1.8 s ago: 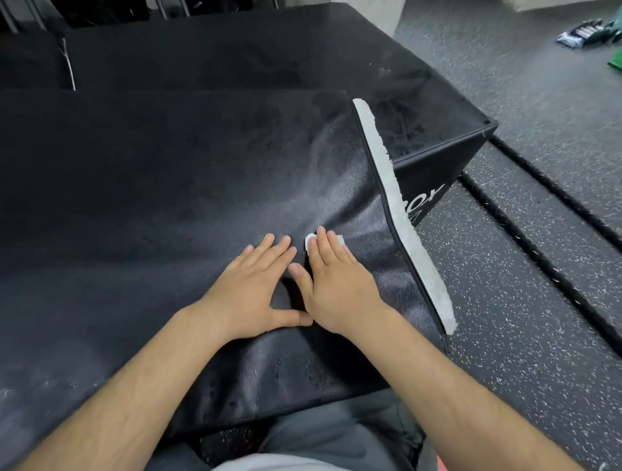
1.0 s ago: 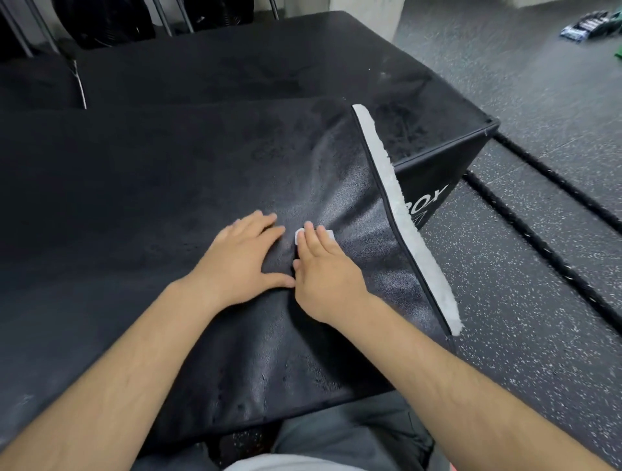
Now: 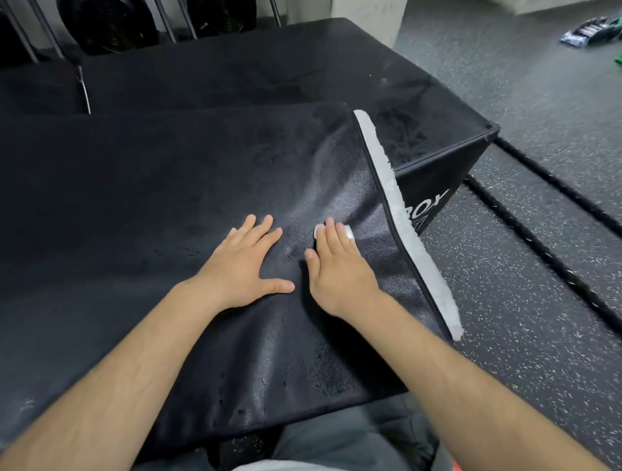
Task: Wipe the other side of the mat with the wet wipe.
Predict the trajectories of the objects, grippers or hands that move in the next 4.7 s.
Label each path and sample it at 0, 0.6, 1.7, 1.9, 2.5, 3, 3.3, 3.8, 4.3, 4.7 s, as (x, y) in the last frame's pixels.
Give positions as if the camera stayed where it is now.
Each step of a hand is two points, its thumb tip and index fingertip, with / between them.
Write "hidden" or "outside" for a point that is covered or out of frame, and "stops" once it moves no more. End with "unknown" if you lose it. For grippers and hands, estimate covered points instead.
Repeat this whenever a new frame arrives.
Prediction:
white wet wipe: (333, 233) (298, 230) (292, 206) (306, 206) (306, 201) (296, 189) (291, 193) (324, 168) (304, 175) (292, 176)
left hand: (296, 284)/(279, 222) (284, 279)/(275, 217) (278, 256)/(266, 191) (289, 261)/(264, 191) (292, 262)/(266, 190) (291, 264)/(267, 191) (292, 264)/(266, 190) (289, 264)/(269, 198) (277, 232)/(267, 161) (278, 231)/(267, 162)
right hand: (312, 249)/(326, 226) (275, 258)/(285, 234) (269, 223)/(280, 209) (298, 220)/(301, 203) (286, 215)/(298, 195) (289, 203)/(289, 182) (279, 213)/(281, 189) (313, 177)/(318, 164) (291, 192)/(294, 173) (281, 191)/(282, 175)

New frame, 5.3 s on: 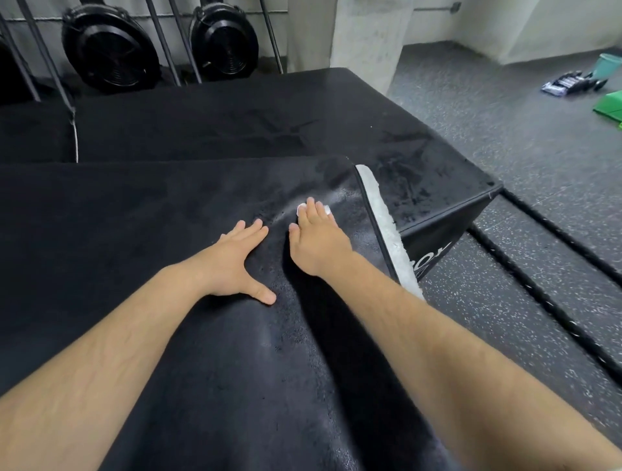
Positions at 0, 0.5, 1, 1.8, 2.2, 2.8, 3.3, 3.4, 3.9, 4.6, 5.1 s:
white wet wipe: (314, 211) (305, 221) (301, 197) (315, 199) (319, 195) (292, 173) (317, 172) (322, 171) (305, 154) (259, 187) (250, 156)
left hand: (275, 306)/(266, 228) (289, 258)/(276, 206) (286, 260)/(266, 200) (288, 259)/(267, 201) (272, 238)/(262, 182) (272, 239)/(263, 183) (271, 240)/(264, 183) (271, 239)/(264, 183) (271, 239)/(264, 182) (235, 242)/(225, 189) (238, 240)/(226, 186)
right hand: (295, 224)/(306, 203) (295, 234)/(297, 217) (281, 208)/(287, 190) (298, 208)/(305, 202) (302, 205)/(310, 191) (277, 183)/(285, 174) (299, 178)/(309, 174) (303, 175)/(308, 169) (289, 162)/(292, 164) (242, 199)/(243, 181) (233, 167)/(236, 162)

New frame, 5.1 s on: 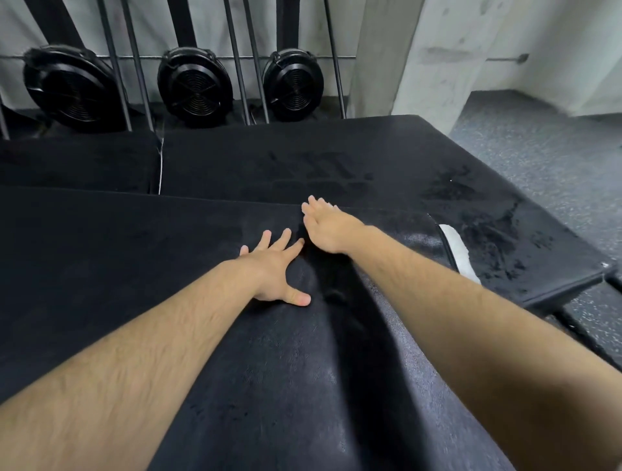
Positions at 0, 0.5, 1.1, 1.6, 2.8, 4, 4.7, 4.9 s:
white wet wipe: (328, 206) (317, 228) (319, 252) (342, 256) (332, 297) (360, 310) (335, 351) (345, 345)
left hand: (310, 300)/(302, 236) (309, 301)/(291, 232) (293, 294)/(290, 234) (302, 333)/(285, 267) (303, 340)/(285, 279) (296, 371)/(289, 306) (294, 396)/(291, 334) (292, 402)/(292, 338)
right hand: (310, 216)/(311, 209) (303, 243)/(302, 230) (295, 274)/(297, 248) (319, 273)/(322, 249) (308, 324)/(308, 292) (338, 328)/(335, 299) (306, 386)/(311, 338) (317, 371)/(324, 328)

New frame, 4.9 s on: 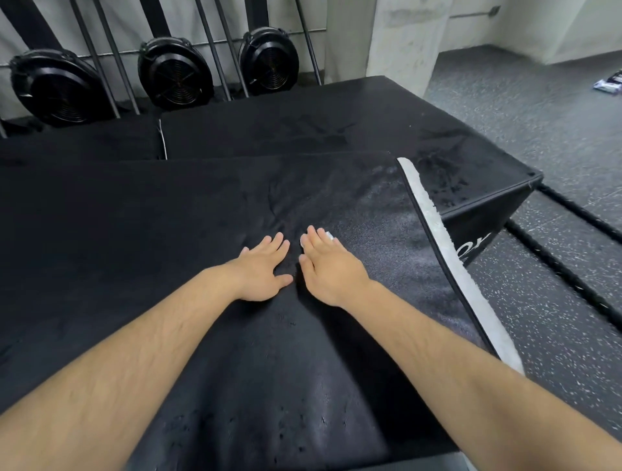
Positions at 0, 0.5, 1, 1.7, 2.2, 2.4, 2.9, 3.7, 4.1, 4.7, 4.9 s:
white wet wipe: (324, 238) (317, 257) (305, 266) (309, 258) (304, 277) (319, 269) (306, 313) (320, 303) (319, 298) (305, 352) (316, 327)
left hand: (290, 275)/(286, 240) (290, 276)/(289, 244) (288, 281)/(290, 252) (287, 282)/(288, 251) (287, 283)/(289, 251) (294, 295)/(286, 257) (285, 305)/(286, 260) (299, 328)/(299, 282) (299, 328)/(299, 282) (296, 350)/(295, 299) (295, 349)/(294, 299)
right hand: (305, 254)/(309, 231) (297, 278)/(300, 254) (322, 277)/(301, 262) (318, 264)/(306, 270) (315, 283)/(306, 293) (332, 276)/(321, 279) (320, 316)/(311, 326) (330, 308)/(320, 315) (330, 301)/(319, 305) (317, 362)/(307, 368) (326, 336)/(318, 337)

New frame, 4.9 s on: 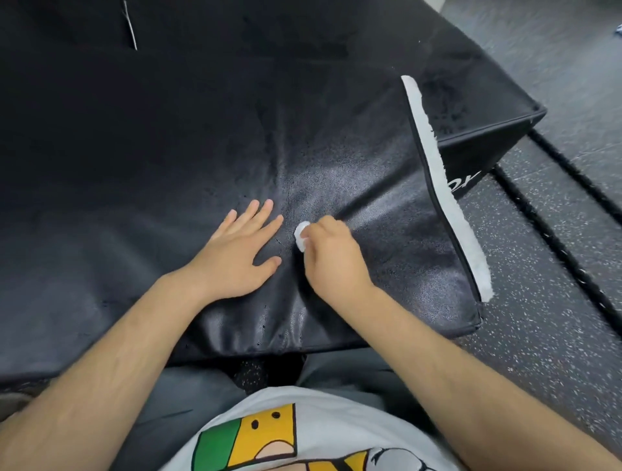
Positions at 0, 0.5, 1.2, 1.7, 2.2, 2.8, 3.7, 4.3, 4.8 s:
white wet wipe: (302, 236) (306, 259) (291, 294) (316, 312) (285, 295) (303, 341) (248, 339) (220, 323) (257, 289)
left hand: (281, 255)/(281, 209) (281, 265)/(281, 219) (278, 285)/(278, 234) (270, 305)/(271, 249) (275, 312)/(271, 254) (269, 323)/(268, 261) (222, 357)/(237, 283) (231, 360)/(235, 274) (230, 331)/(209, 247)
right hand: (312, 244)/(304, 246) (320, 265)/(311, 268) (312, 299)/(297, 300) (334, 315)/(320, 318) (306, 298)/(292, 311) (323, 331)/(307, 344) (266, 331)/(253, 340) (233, 326)/(223, 329) (267, 294)/(258, 297)

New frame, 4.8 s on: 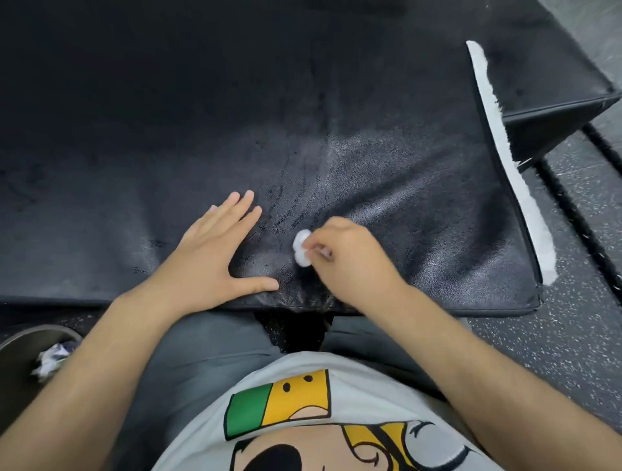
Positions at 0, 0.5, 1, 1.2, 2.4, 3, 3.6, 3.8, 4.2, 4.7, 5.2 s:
white wet wipe: (304, 248) (281, 235) (273, 255) (269, 214) (275, 201) (304, 172) (327, 147) (295, 158) (279, 157) (306, 132) (305, 129)
left hand: (281, 283)/(260, 200) (281, 283)/(258, 200) (282, 274)/(256, 186) (282, 236)/(251, 144) (278, 234)/(246, 145) (286, 193)/(267, 126) (284, 195)/(267, 130) (284, 196)/(267, 131) (286, 197)/(269, 130) (287, 181)/(274, 127) (289, 174)/(276, 113)
right hand: (313, 254)/(305, 256) (298, 238)/(285, 243) (284, 259)/(273, 262) (280, 221)/(271, 226) (291, 206)/(277, 207) (315, 180)/(308, 186) (342, 157)/(331, 160) (313, 167)/(297, 168) (298, 162)/(281, 168) (321, 138)/(312, 145) (325, 142)/(310, 143)

